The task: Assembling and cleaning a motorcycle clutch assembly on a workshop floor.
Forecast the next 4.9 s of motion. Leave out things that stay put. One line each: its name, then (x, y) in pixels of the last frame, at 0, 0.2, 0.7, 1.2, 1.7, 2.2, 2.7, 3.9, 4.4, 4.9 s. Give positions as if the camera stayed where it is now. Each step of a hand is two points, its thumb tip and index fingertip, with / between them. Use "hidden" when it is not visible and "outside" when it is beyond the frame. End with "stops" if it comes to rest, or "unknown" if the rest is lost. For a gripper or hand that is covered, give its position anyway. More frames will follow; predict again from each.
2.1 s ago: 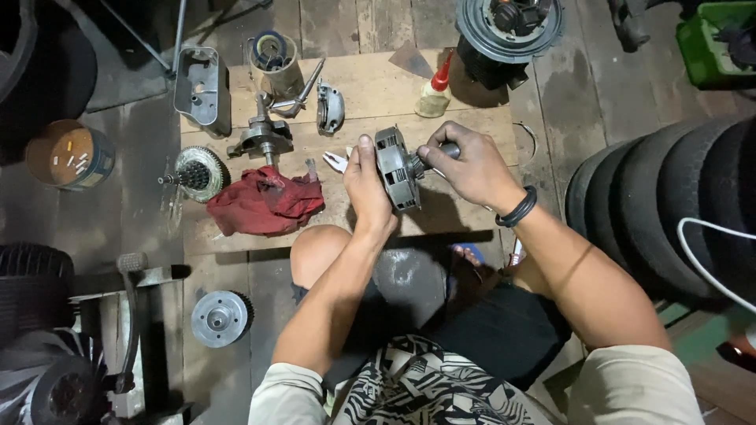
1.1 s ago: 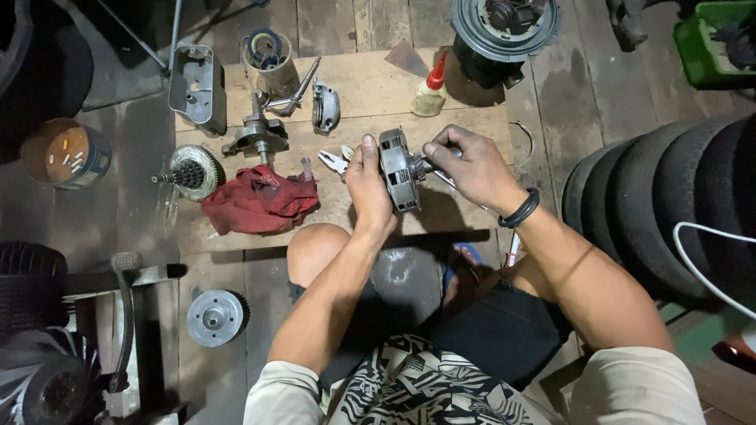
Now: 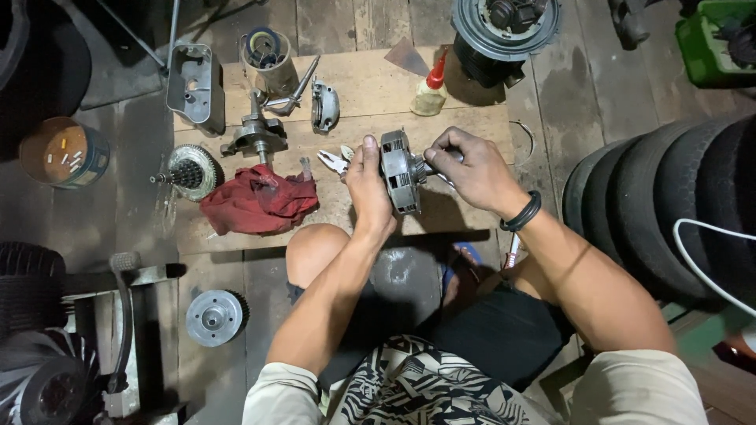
left hand: (361, 140)/(374, 159) (369, 132)/(382, 154) (374, 133)/(388, 150) (375, 140)/(390, 154) (369, 147)/(383, 153) (376, 138)/(391, 163) (366, 145)/(379, 162) (379, 143)/(391, 151) stops
right hand: (430, 153)/(432, 157) (430, 155)/(432, 157) (430, 162)/(433, 160) (428, 163)/(431, 157) (434, 157)/(435, 157) (437, 156)/(435, 160) (437, 157)/(436, 162) (432, 159)/(433, 158) (435, 155)/(434, 156) (434, 180)/(426, 159)

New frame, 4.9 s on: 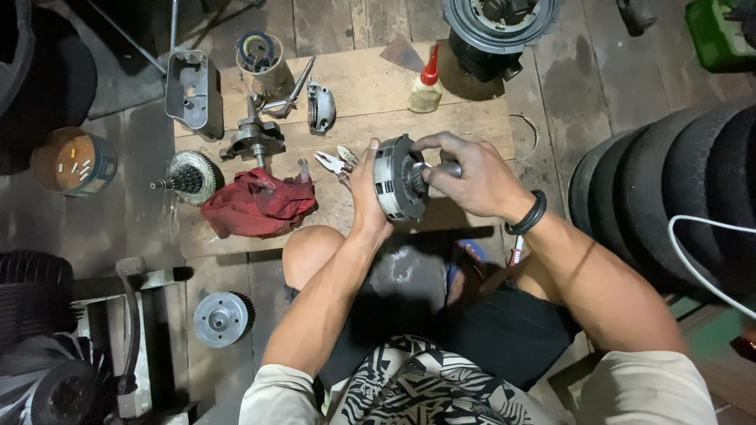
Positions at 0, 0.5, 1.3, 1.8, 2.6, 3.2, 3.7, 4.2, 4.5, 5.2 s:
round metal clutch assembly with shaft: (400, 178) (401, 179) (402, 182) (391, 171) (416, 176) (420, 196) (411, 174) (418, 173) (427, 189) (420, 193)
left hand: (375, 145)/(388, 151) (372, 142)/(386, 151) (375, 160)/(383, 177) (365, 134)/(385, 147) (390, 149)/(397, 166) (395, 167)/(400, 188) (383, 134)/(402, 148) (388, 130)/(405, 149) (398, 167)/(406, 183) (394, 172)/(401, 190)
right hand: (427, 178)/(418, 157) (434, 176)/(415, 150) (428, 194)/(442, 194) (439, 158)/(442, 154) (446, 195)/(467, 191) (452, 224)/(477, 232) (453, 143)/(455, 152) (474, 161)/(463, 159) (462, 215)/(485, 214) (455, 209)/(477, 209)

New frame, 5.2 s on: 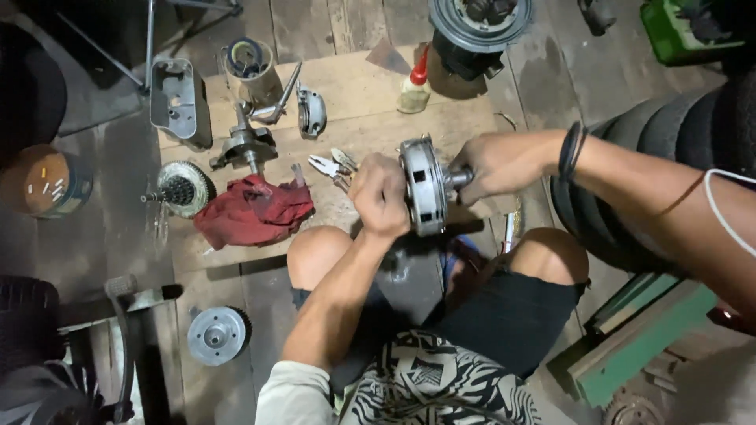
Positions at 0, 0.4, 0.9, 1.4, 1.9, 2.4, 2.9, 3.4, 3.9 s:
round metal clutch assembly with shaft: (425, 187) (413, 171) (416, 182) (416, 184) (415, 181) (411, 188) (400, 180) stops
left hand: (399, 168)/(405, 185) (384, 136)/(401, 150) (383, 146)/(391, 175) (386, 147)/(393, 176) (383, 146)/(389, 176) (382, 154)/(388, 180) (366, 145)/(373, 176) stops
right hand: (460, 200)/(481, 199) (452, 137)/(460, 143) (454, 201)/(457, 168) (431, 193)/(445, 175) (444, 202)/(448, 175) (421, 191)/(433, 173) (420, 195)/(418, 163) (418, 193)/(420, 174) (422, 189)/(422, 179)

